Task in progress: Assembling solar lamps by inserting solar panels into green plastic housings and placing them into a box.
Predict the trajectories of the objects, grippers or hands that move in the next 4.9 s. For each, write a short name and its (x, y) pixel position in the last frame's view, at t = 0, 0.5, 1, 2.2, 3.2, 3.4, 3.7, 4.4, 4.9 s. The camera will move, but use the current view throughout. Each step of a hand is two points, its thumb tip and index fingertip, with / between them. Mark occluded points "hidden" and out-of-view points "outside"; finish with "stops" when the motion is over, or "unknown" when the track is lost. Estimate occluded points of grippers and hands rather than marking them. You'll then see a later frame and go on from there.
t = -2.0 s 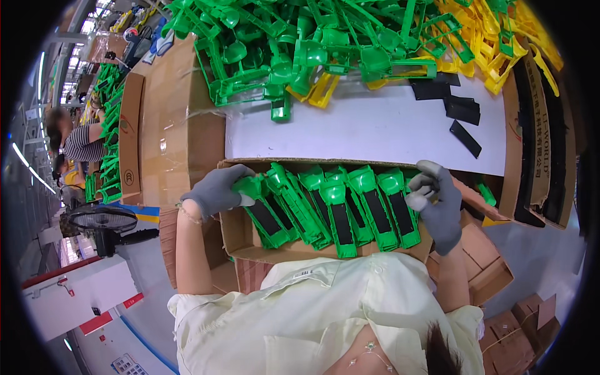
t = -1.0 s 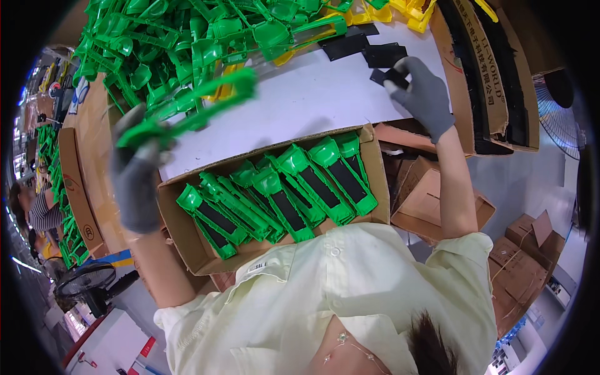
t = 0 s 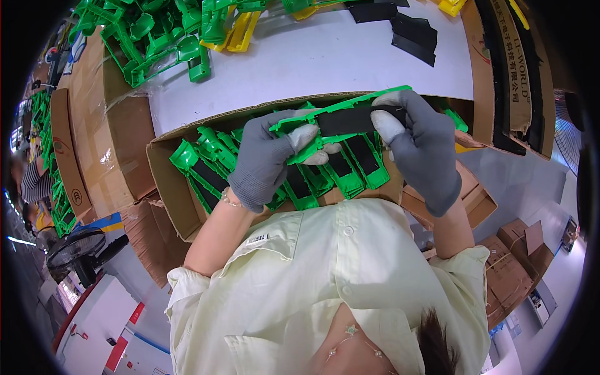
green plastic lamp housing: (339, 120) (333, 134) (266, 176) (283, 181) (283, 181) (283, 181) (283, 181) hidden hidden
black solar panel: (358, 120) (345, 137) (266, 179) (286, 181) (286, 181) (286, 181) (286, 181) hidden hidden
green plastic lamp housing: hidden hidden hidden (209, 48) (338, 112) (340, 111) (332, 113) (239, 178) (263, 164)
black solar panel: hidden hidden hidden (408, 60) (359, 108) (359, 108) (351, 111) (240, 181) (267, 171)
left hand: (312, 128)/(319, 112) (312, 139)/(317, 124) (250, 167)/(249, 154) (168, 90)/(167, 63) (304, 122)/(312, 106) (309, 122)/(316, 105) (314, 125)/(318, 109) (223, 164)/(223, 151) (180, 26)/(173, 19)
right hand: (381, 114)/(379, 104) (372, 123)/(383, 99) (345, 179)/(349, 145) (408, 58)/(411, 46) (381, 106)/(380, 96) (382, 104)/(381, 89) (382, 105)/(394, 82) (368, 129)/(364, 98) (397, 97)/(397, 81)

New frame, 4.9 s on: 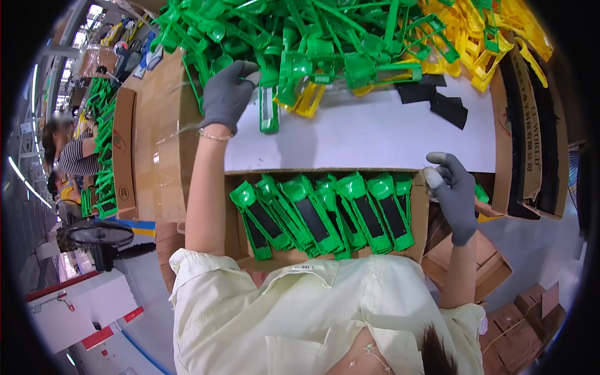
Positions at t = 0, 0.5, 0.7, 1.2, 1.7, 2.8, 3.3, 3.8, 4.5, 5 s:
green plastic lamp housing: hidden (305, 74) (271, 100) (357, 165) (382, 184) (392, 212) (370, 211) stops
black solar panel: hidden (450, 110) (452, 112) (425, 136) (394, 184) (392, 213) (371, 215) stops
green plastic lamp housing: hidden hidden hidden hidden hidden hidden hidden (350, 63) (283, 84) (244, 100)
black solar panel: hidden hidden hidden hidden hidden hidden (446, 109) (451, 109) (434, 115) (439, 118)
left hand: (263, 78)/(256, 68) (281, 70)/(276, 65) (243, 107)/(247, 93) (331, 173)/(337, 160) (355, 184)/(362, 172) (383, 202)/(389, 164) (331, 76)/(329, 47) (351, 62)/(334, 69) (241, 99)/(245, 81) (214, 120)/(213, 102)
right hand: (429, 172)/(431, 158) (457, 135)/(462, 126) (460, 126)/(467, 115) (443, 156)/(439, 151) (411, 185)/(413, 177) (421, 226)/(429, 217) (447, 121)/(452, 107) (452, 113)/(459, 106) (441, 112)/(433, 113) (451, 121)/(446, 116)

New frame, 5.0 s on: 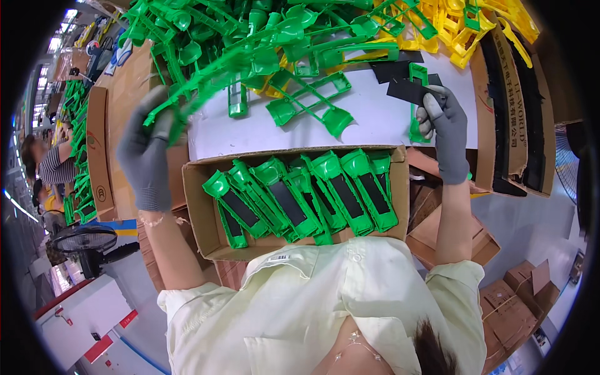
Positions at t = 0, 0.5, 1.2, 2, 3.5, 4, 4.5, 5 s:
green plastic lamp housing: (202, 89) (341, 150) (342, 187) (374, 191) (374, 191) (374, 191) hidden hidden
black solar panel: (412, 92) (358, 148) (349, 187) (375, 194) (375, 194) (375, 194) hidden hidden
green plastic lamp housing: (420, 105) (420, 105) (420, 105) (420, 105) (349, 135) (353, 168) (353, 199) (373, 192)
black solar panel: hidden hidden hidden (434, 88) (393, 131) (377, 164) (363, 202) (383, 200)
left hand: (172, 114)/(171, 95) (306, 161)/(313, 143) (325, 189)/(329, 174) (319, 162)/(311, 130) (319, 150)/(328, 136) (344, 167)/(349, 154) (344, 196)/(350, 187) (339, 134)/(349, 110)
right hand: (426, 94)/(421, 90) (374, 143)/(371, 136) (374, 181)/(383, 167) (438, 108)/(440, 97) (416, 126)/(413, 108) (390, 158)/(389, 145) (380, 207)/(388, 203) (385, 237)/(403, 224)

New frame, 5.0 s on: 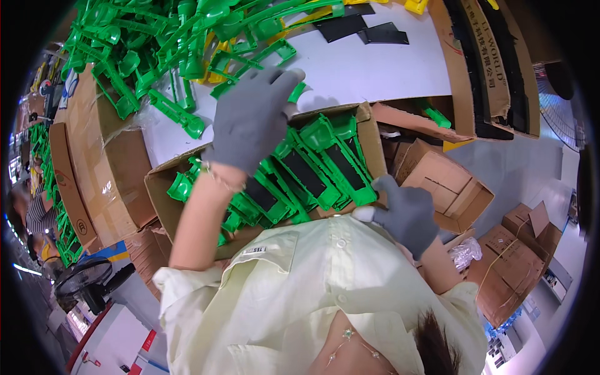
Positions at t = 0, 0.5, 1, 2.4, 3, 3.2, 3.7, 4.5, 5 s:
green plastic lamp housing: (259, 74) (262, 65) (252, 88) (318, 148) (315, 182) (315, 177) stops
black solar panel: (386, 34) (380, 34) (384, 64) (329, 148) (322, 186) stops
green plastic lamp housing: (255, 64) (255, 64) (255, 64) (255, 64) (255, 64) (255, 64) (245, 79) (309, 123) (316, 129)
black solar panel: hidden hidden (376, 33) (376, 33) (376, 33) (376, 33) (377, 36) (325, 122) (330, 127)
left hand: (291, 106)/(296, 78) (267, 76)/(277, 65) (220, 117)/(218, 99) (298, 154)/(299, 142) (302, 165)/(298, 133) (279, 121)/(268, 92) (229, 99)/(224, 84) (278, 136)/(282, 120) (290, 143)/(293, 125)
right hand: (367, 206)/(384, 188) (383, 43)/(378, 28) (385, 58)/(382, 44) (357, 140)/(359, 125) (385, 119)/(388, 101) (392, 48)/(391, 32) (388, 49)/(391, 43) (344, 116)/(351, 108) (349, 121)/(356, 112)

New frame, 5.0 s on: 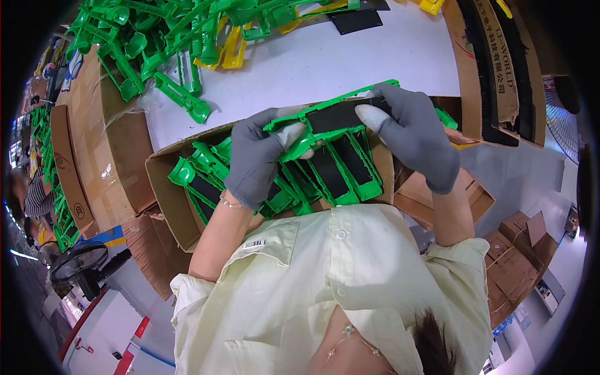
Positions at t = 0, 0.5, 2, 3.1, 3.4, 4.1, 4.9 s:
green plastic lamp housing: (330, 116) (326, 157) hidden hidden hidden hidden hidden
black solar panel: (345, 115) (334, 157) hidden hidden hidden hidden hidden
bunch of assembled green solar lamps: (292, 180) (292, 180) (285, 175) (297, 167) stops
green plastic lamp housing: hidden hidden hidden (124, 67) (195, 87) (281, 96) (324, 117)
black solar panel: hidden hidden hidden (354, 37) (366, 55) (365, 53) (342, 115)
small stack of black solar panels: (357, 20) (357, 20) (357, 20) (348, 38) (352, 57) (353, 53) (356, 46)
left hand: (301, 129)/(304, 112) (307, 159)/(310, 144) (260, 176)/(220, 150) (137, 102)/(134, 78) (159, 126)/(162, 105) (254, 119)/(262, 106) (295, 132)/(301, 115)
right hand: (362, 112)/(368, 104) (358, 158)/(366, 140) (340, 189)/(365, 144) (363, 50)/(366, 16) (372, 72)/(376, 41) (386, 70)/(383, 55) (359, 107)/(358, 96)

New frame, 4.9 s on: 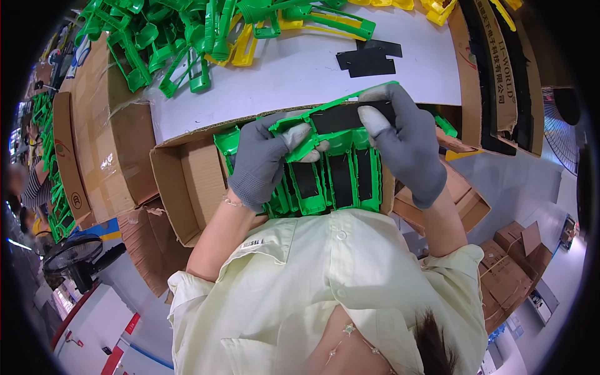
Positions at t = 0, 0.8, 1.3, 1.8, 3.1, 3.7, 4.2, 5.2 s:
green plastic lamp housing: (333, 117) (307, 157) (183, 188) (216, 169) stops
black solar panel: (349, 117) (316, 160) (186, 192) (220, 176) stops
green plastic lamp housing: hidden outside outside outside (328, 96) (325, 112) (333, 111) (338, 123)
black solar panel: (372, 67) (372, 67) (372, 67) (370, 66) (350, 95) (351, 112) (358, 128) (356, 122)
left hand: (303, 131)/(309, 115) (289, 162)/(291, 145) (177, 180)/(174, 171) (231, 20)/outside (294, 107)/(303, 90) (300, 119)/(309, 107) (319, 115)/(322, 96) (316, 132)/(321, 119)
right hand: (367, 110)/(365, 100) (342, 153)/(347, 136) (387, 73)/(393, 54) (385, 73)/(391, 57) (374, 92)/(373, 83) (375, 110)/(370, 101) (382, 122)/(377, 116) (376, 115)/(376, 106)

